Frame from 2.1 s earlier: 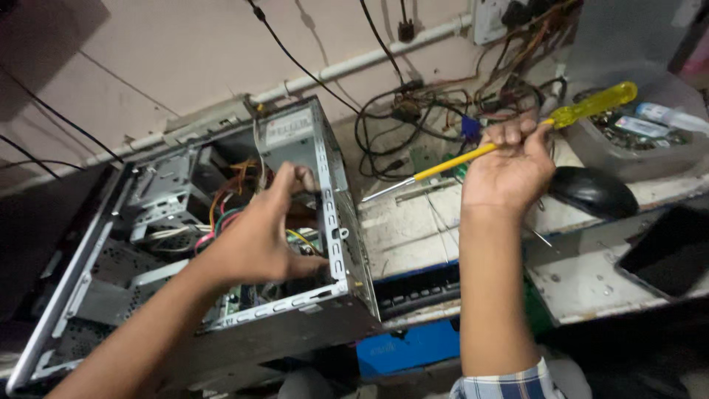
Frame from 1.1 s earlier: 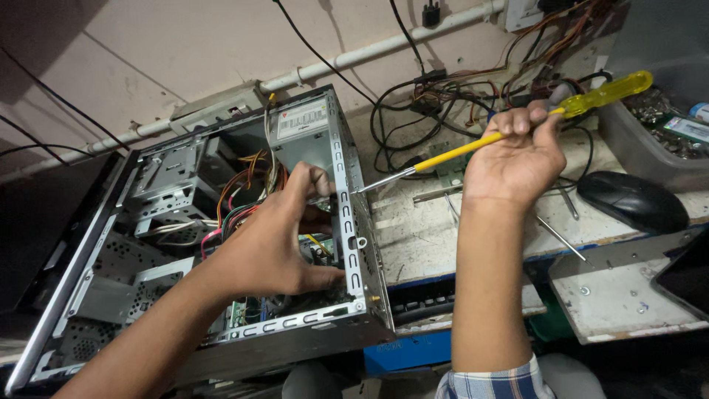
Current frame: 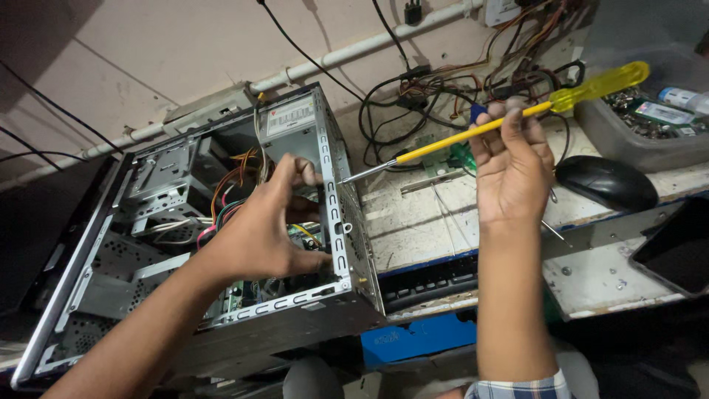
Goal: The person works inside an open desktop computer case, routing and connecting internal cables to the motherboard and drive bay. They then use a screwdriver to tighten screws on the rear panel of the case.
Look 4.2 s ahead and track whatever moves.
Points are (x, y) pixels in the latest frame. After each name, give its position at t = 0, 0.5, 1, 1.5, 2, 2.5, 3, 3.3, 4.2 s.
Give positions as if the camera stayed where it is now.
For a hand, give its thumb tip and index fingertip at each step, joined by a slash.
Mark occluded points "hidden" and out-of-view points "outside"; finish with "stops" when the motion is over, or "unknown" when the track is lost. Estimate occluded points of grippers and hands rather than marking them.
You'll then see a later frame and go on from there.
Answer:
long yellow screwdriver: (495, 124) (493, 127) (492, 121) (494, 118) (479, 122) (480, 121) (480, 123) (483, 123) (490, 117)
left hand: (330, 258)/(314, 180) (335, 261)/(313, 173) (332, 264)/(312, 174) (325, 268)/(330, 173) (334, 270)/(323, 179) (339, 269)/(330, 178) (344, 266)/(332, 183) (340, 266)/(332, 184) (339, 262)/(328, 189)
right hand: (516, 114)/(515, 106) (517, 121)/(512, 106) (505, 118)/(506, 100) (499, 119)/(502, 104) (497, 117)/(500, 102) (497, 115)/(498, 106) (496, 116)/(497, 106) (498, 119)/(498, 106) (502, 112)/(504, 98)

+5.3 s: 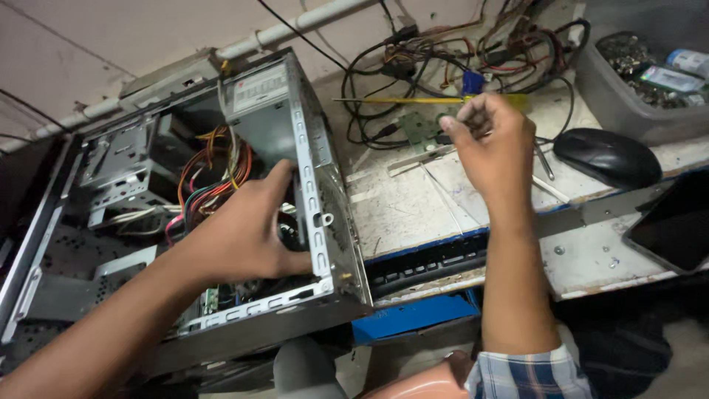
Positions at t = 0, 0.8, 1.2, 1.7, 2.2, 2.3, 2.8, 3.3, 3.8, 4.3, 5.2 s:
long yellow screwdriver: (434, 101) (502, 62) (522, 87) (486, 101) (485, 101) (484, 101) (476, 109) (493, 101) (502, 97) (510, 98) (509, 108)
right hand: (447, 123)/(462, 123) (524, 76)/(553, 45) (656, 43)/(671, 21) (608, 52)/(600, 49) (607, 53)/(600, 45) (606, 53)/(601, 45) (557, 75)/(556, 62) (489, 104)/(488, 100) (490, 105)/(492, 79) (489, 100)/(491, 92) (469, 114)/(476, 99)

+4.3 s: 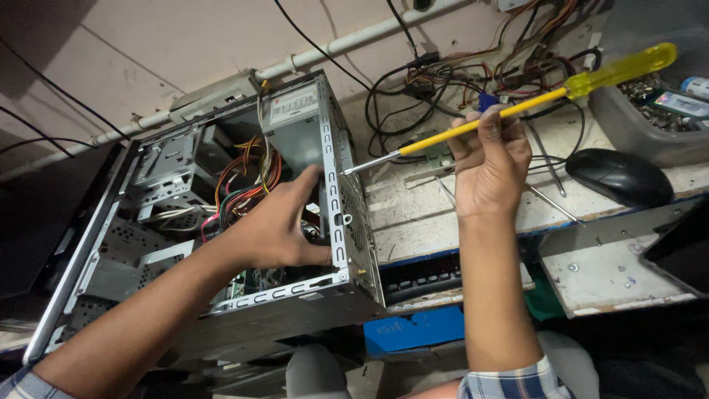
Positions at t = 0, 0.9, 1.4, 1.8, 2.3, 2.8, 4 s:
long yellow screwdriver: (510, 112) (507, 121) (509, 109) (495, 109) (491, 116) (496, 107) (506, 105)
right hand: (491, 114)/(493, 107) (472, 126)/(479, 113) (462, 128)/(470, 115) (450, 132)/(456, 103) (448, 134)/(450, 108) (448, 129)/(450, 110) (440, 130)/(438, 111)

